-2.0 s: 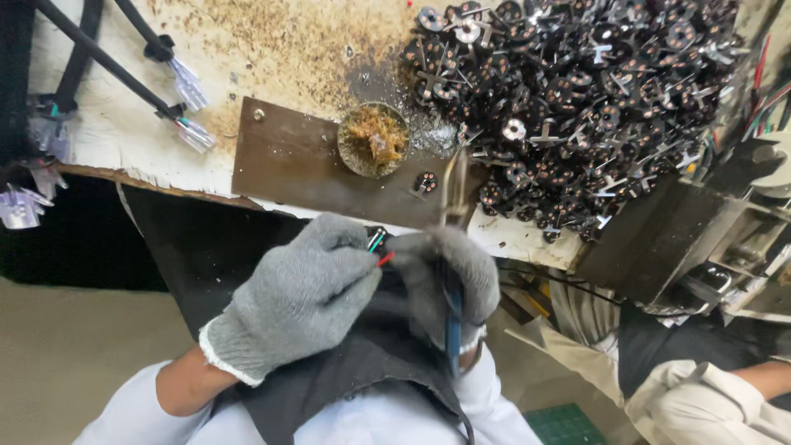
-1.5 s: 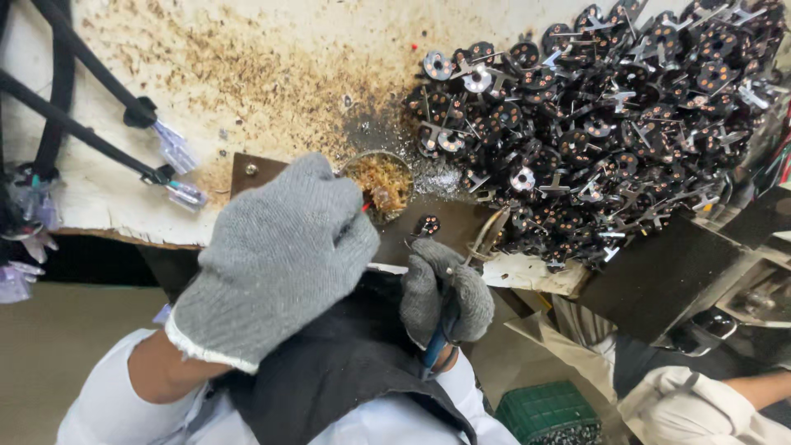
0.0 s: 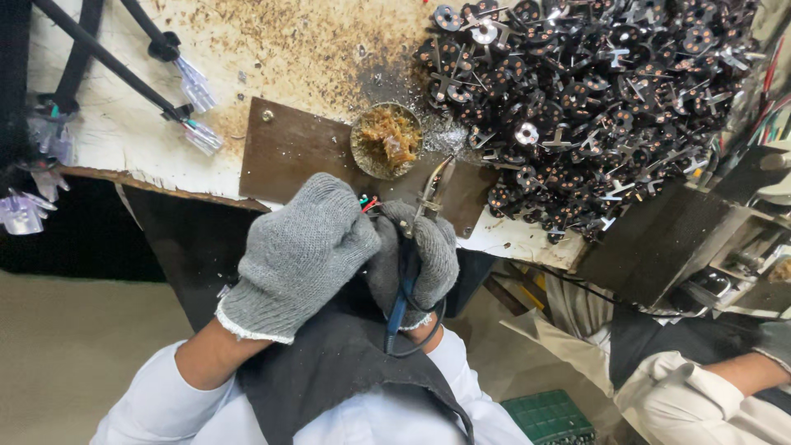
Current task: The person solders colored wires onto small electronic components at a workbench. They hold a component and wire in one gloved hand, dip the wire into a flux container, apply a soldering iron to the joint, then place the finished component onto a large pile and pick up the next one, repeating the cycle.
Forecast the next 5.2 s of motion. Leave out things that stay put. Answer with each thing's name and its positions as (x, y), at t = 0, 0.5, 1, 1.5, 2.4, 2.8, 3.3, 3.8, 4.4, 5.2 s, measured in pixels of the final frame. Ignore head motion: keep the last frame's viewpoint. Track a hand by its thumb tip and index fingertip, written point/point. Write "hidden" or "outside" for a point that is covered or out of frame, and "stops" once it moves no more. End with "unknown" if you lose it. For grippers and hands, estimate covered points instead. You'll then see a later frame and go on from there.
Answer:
blue-handled soldering iron: (412, 247) (443, 287) (449, 285) (441, 284) (450, 279) (448, 280) (426, 285) (433, 279) (464, 278) (457, 217)
black cable with colored wires: (366, 208) (364, 215) (367, 217) (367, 212) (369, 210) (372, 210) (371, 204) (371, 205) (368, 203) (348, 196)
right hand: (387, 224)/(393, 219) (416, 272)/(425, 257) (423, 273)/(423, 258) (414, 271)/(415, 255) (408, 268)/(412, 253) (406, 276)/(410, 260) (407, 275)/(412, 256) (405, 272)/(413, 253) (439, 251)/(450, 245) (428, 195)/(456, 179)

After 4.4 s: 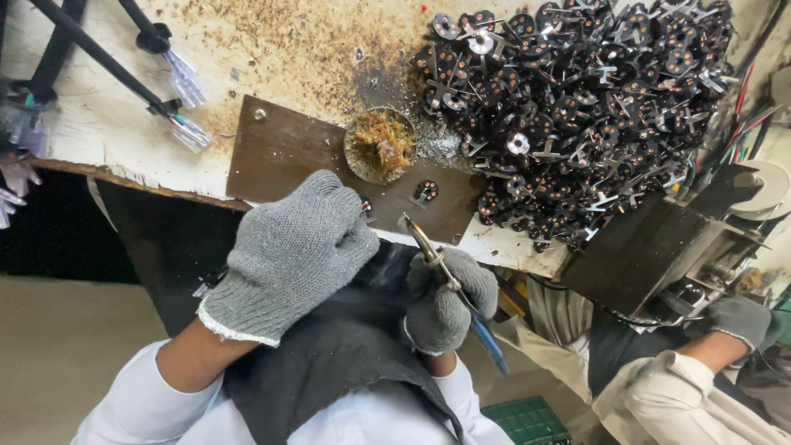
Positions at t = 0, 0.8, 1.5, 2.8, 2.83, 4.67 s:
blue-handled soldering iron: (455, 288) (450, 227) (436, 249) (436, 231) (441, 231) (461, 278)
black cable with colored wires: (361, 210) (340, 203) (321, 196) (317, 208) (317, 209) outside
small round black component: (366, 206) (367, 203) (330, 191) (331, 194) (329, 195) outside
small round black component: (426, 190) (423, 194) (420, 198) (373, 204) stops
left hand: (366, 229)/(345, 227) (359, 227)/(340, 225) (329, 212)/(304, 213) (326, 207)/(304, 212) (325, 206)/(305, 208) outside
right hand: (430, 260)/(441, 255) (421, 204)/(450, 189) (416, 221)/(455, 206) (401, 210)/(432, 196) (405, 211)/(436, 196) (442, 252)/(447, 251)

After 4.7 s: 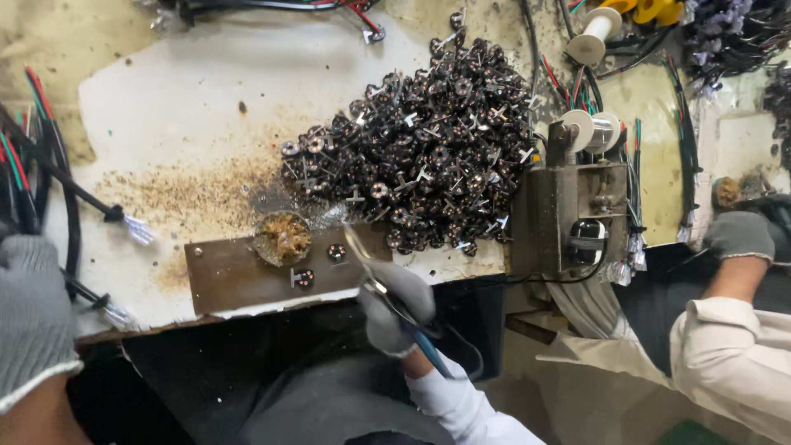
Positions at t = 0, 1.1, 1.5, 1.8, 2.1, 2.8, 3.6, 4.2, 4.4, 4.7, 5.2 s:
blue-handled soldering iron: (393, 303) (417, 286) (479, 260) (391, 312) (386, 308) (397, 309) (382, 299) (367, 296) (364, 300) (394, 300) (415, 338)
black cable with colored wires: hidden (313, 336) (338, 323) (342, 322) (336, 348) (312, 349) (265, 323) (268, 299) (239, 317) (279, 312) (285, 323)
left hand: (69, 230)/(37, 235) (309, 346)/(317, 340) (330, 337)/(327, 332) (332, 339)/(328, 325) (328, 365)/(328, 359) (325, 339)/(315, 331) (282, 303)/(276, 303) (287, 293)/(277, 297) (269, 293)/(264, 293) (297, 299)/(286, 294) (305, 313)/(293, 305)
right hand: (370, 290)/(371, 287) (380, 318)/(392, 277) (401, 296)/(412, 279) (356, 330)/(374, 279) (353, 330)/(371, 274) (356, 330)/(380, 275) (351, 294)/(373, 262) (332, 290)/(340, 280) (330, 286)/(331, 278) (361, 299)/(361, 289) (380, 341)/(384, 326)

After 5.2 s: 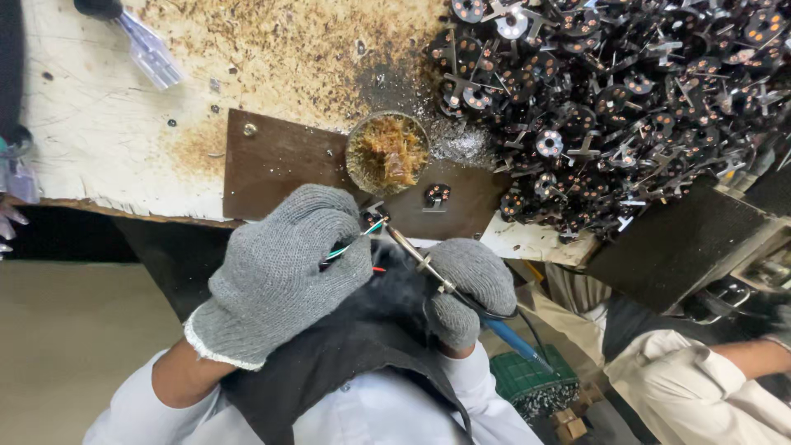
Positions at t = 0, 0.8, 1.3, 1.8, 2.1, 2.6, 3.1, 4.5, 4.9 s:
blue-handled soldering iron: (457, 294) (444, 296) (456, 286) (451, 288) (432, 293) (438, 292) (435, 292) (488, 253) (455, 292)
black cable with colored wires: (339, 252) (349, 252) (352, 248) (357, 247) (353, 247) (351, 248) (349, 249) (350, 241) (372, 263)
small round black component: (374, 216) (374, 216) (374, 216) (374, 216) (374, 216) (374, 216) (374, 216) (376, 219) (379, 241)
left hand: (367, 249)/(354, 233) (366, 240)/(356, 229) (370, 238)/(357, 226) (372, 238)/(358, 231) (370, 234)/(357, 227) (371, 237)/(359, 225) (371, 236)/(359, 225) (368, 234)/(352, 220) (362, 287)/(372, 269)
right hand: (417, 282)/(423, 264) (418, 296)/(423, 263) (432, 277)/(439, 246) (424, 286)/(432, 261) (406, 298)/(415, 266) (416, 295)/(421, 261) (417, 301)/(419, 266) (473, 241)/(455, 228) (422, 276)/(437, 262)

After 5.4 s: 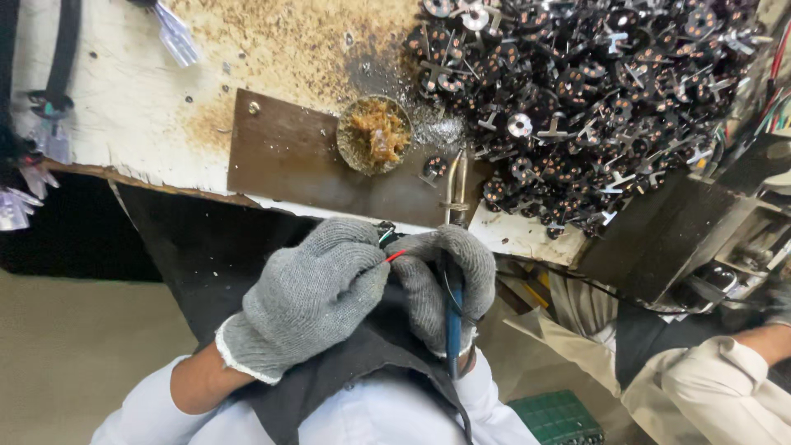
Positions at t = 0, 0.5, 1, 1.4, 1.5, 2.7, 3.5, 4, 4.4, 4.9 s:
blue-handled soldering iron: (454, 260) (467, 258) (404, 247) (408, 247) (405, 242) (450, 274) (458, 263) (459, 268) (442, 274) (430, 275)
black cable with colored wires: (386, 251) (334, 254) (360, 210) (338, 218) (339, 217) (354, 213) (351, 219) stops
small round black component: (386, 231) (371, 239) (368, 220) (366, 207) (366, 207) (361, 199) stops
left hand: (383, 264)/(378, 250) (358, 234)/(344, 231) (352, 221)/(351, 216) (352, 217)/(344, 203) (351, 216)/(343, 203) (365, 219)/(344, 218) (363, 223)/(343, 217) (364, 224)/(344, 219) stops
right hand: (408, 249)/(455, 230) (433, 250)/(431, 248) (378, 231)/(389, 247) (359, 226)/(384, 234) (358, 227)/(385, 234) (408, 246)/(411, 241) (416, 249)/(413, 247) (428, 264)/(434, 242) (401, 273)/(408, 249) (400, 279)/(407, 251)

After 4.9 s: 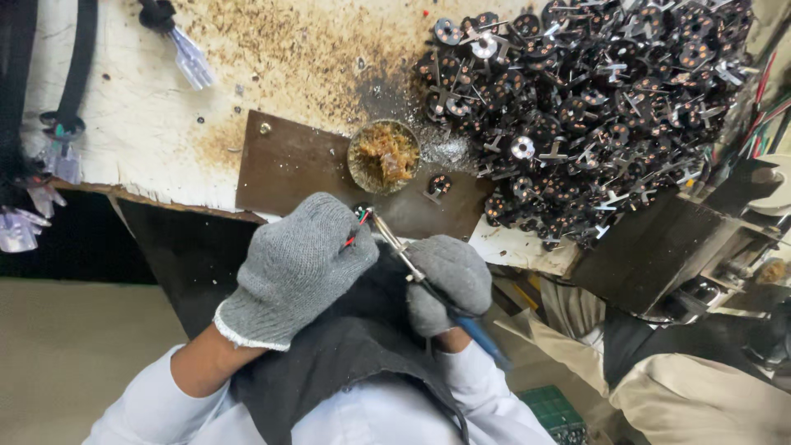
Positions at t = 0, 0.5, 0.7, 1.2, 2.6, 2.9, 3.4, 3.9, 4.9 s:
blue-handled soldering iron: (430, 287) (433, 281) (460, 259) (438, 283) (438, 283) (481, 285) (479, 262) (479, 241) (438, 231)
black cable with colored wires: (352, 235) (349, 235) (347, 233) (349, 234) (347, 233) (349, 229) (350, 229) (305, 215) (304, 217)
small round black component: (362, 214) (360, 213) (360, 211) (362, 211) (361, 212) (366, 209) (366, 209) (325, 189) (328, 190)
left hand: (370, 242)/(349, 230) (367, 239)/(347, 234) (362, 229)/(343, 231) (368, 241)/(349, 228) (369, 236)/(348, 228) (369, 233)/(347, 226) (366, 222)/(347, 225) (322, 203)/(306, 206) (318, 208)/(302, 212)
right hand: (402, 290)/(408, 263) (400, 276)/(402, 258) (428, 260)/(422, 245) (409, 264)/(409, 253) (409, 270)/(408, 249) (463, 264)/(473, 235) (476, 251)/(495, 220) (427, 198)/(493, 180) (429, 206)/(441, 194)

